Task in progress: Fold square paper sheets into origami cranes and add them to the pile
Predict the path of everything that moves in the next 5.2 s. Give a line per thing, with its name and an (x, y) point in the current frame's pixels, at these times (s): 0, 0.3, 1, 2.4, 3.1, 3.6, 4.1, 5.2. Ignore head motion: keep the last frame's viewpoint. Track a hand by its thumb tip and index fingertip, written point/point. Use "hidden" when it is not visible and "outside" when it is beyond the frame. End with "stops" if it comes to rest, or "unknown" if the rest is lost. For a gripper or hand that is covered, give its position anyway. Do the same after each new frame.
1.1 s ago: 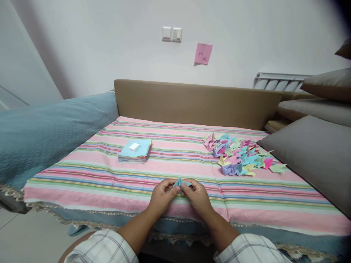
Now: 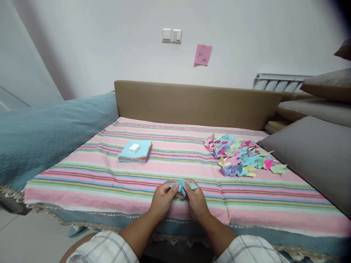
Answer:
light blue origami crane: (182, 187) (180, 187) (180, 189) (178, 187) (179, 184) (181, 182) (178, 179) (186, 176)
left hand: (179, 185)/(182, 187) (181, 185)/(176, 189) (180, 185)/(179, 195) (174, 179)/(178, 185) (172, 178)/(173, 183) (172, 178)/(171, 183) (169, 176)/(169, 182) (169, 176)/(174, 181)
right hand: (184, 181)/(181, 184) (181, 182)/(181, 188) (181, 183)/(181, 191) (184, 180)/(182, 192) (190, 176)/(188, 183) (191, 175)/(192, 178) (190, 176)/(190, 177) (192, 175)/(193, 174)

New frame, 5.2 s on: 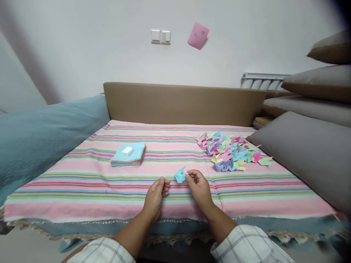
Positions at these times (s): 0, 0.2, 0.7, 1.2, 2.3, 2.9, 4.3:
light blue origami crane: (180, 175) (187, 170) (240, 153) (257, 164) (249, 161) (249, 160) (246, 158)
right hand: (186, 175)/(187, 173) (192, 170)/(193, 169) (247, 152)/(246, 154) (265, 168)/(261, 169) (256, 162)/(254, 162) (257, 162)/(256, 161) (253, 160)/(251, 161)

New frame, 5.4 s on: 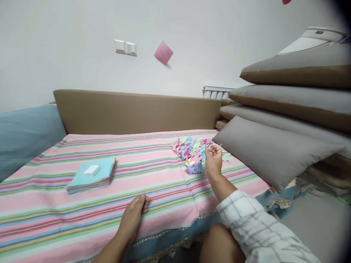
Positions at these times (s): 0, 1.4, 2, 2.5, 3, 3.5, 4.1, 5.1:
light blue square paper sheet: (94, 172) (94, 172) (96, 174) (95, 171) (96, 162) (102, 173) (113, 158) (151, 200)
small white block: (92, 170) (92, 170) (92, 170) (91, 173) (88, 165) (84, 173) hidden (92, 174)
left hand: (146, 193)/(150, 200) (105, 183)/(103, 176) (105, 185)/(103, 176) (100, 180)/(100, 175) (94, 169)/(97, 167) (93, 174)/(97, 178) (115, 168)/(120, 163) (146, 217)/(155, 202)
right hand: (207, 151)/(212, 146) (169, 182)/(172, 176) (168, 184)/(171, 178) (166, 184)/(170, 179) (166, 185)/(169, 179) (166, 185)/(169, 180) (172, 180)/(173, 172) (165, 221)/(153, 203)

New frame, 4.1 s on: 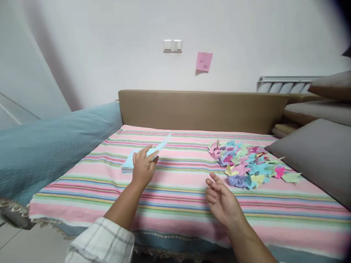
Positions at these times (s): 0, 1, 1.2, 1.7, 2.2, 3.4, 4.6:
light blue square paper sheet: (157, 149) (186, 197) (187, 198) (185, 197) (184, 190) stops
left hand: (155, 158)/(160, 154) (178, 210)/(188, 200) (177, 209)/(182, 197) (169, 207)/(168, 195) (165, 197)/(164, 198) (164, 193)/(161, 199) (190, 221)/(187, 197)
right hand: (211, 185)/(212, 176) (198, 223)/(186, 200) (199, 214)/(191, 197) (205, 201)/(200, 194) (205, 197)/(202, 197) (202, 192)/(207, 200) (202, 192)/(206, 199)

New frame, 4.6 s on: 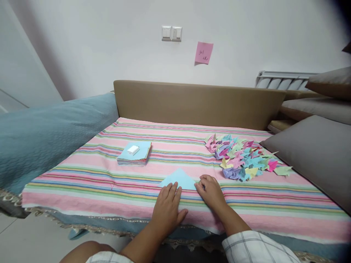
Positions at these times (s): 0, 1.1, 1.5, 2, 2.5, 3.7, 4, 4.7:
left hand: (184, 211)/(182, 188) (187, 210)/(180, 188) (182, 210)/(173, 187) (184, 209)/(177, 188) (183, 208)/(180, 187) (183, 206)/(180, 187) (183, 206)/(180, 187) (175, 205)/(174, 187)
right hand: (197, 184)/(201, 190) (198, 182)/(201, 188) (198, 182)/(201, 188) (198, 182)/(201, 188) (199, 182)/(198, 181) (207, 189)/(200, 191) (212, 187)/(206, 190) (196, 193)/(187, 189)

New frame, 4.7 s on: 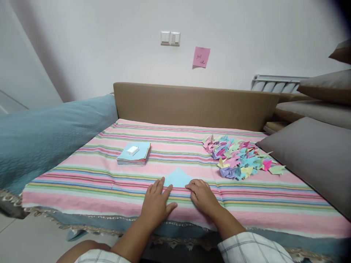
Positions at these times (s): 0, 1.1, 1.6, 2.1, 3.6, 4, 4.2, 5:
left hand: (173, 204)/(172, 186) (178, 209)/(180, 191) (177, 208)/(180, 191) (177, 208)/(179, 191) (187, 209)/(183, 186) stops
right hand: (194, 191)/(185, 188) (203, 186)/(196, 188) (208, 182)/(202, 183) (198, 180)/(199, 186) (195, 186)/(188, 184) (194, 187)/(189, 189) (201, 187)/(195, 189) (200, 181)/(199, 178)

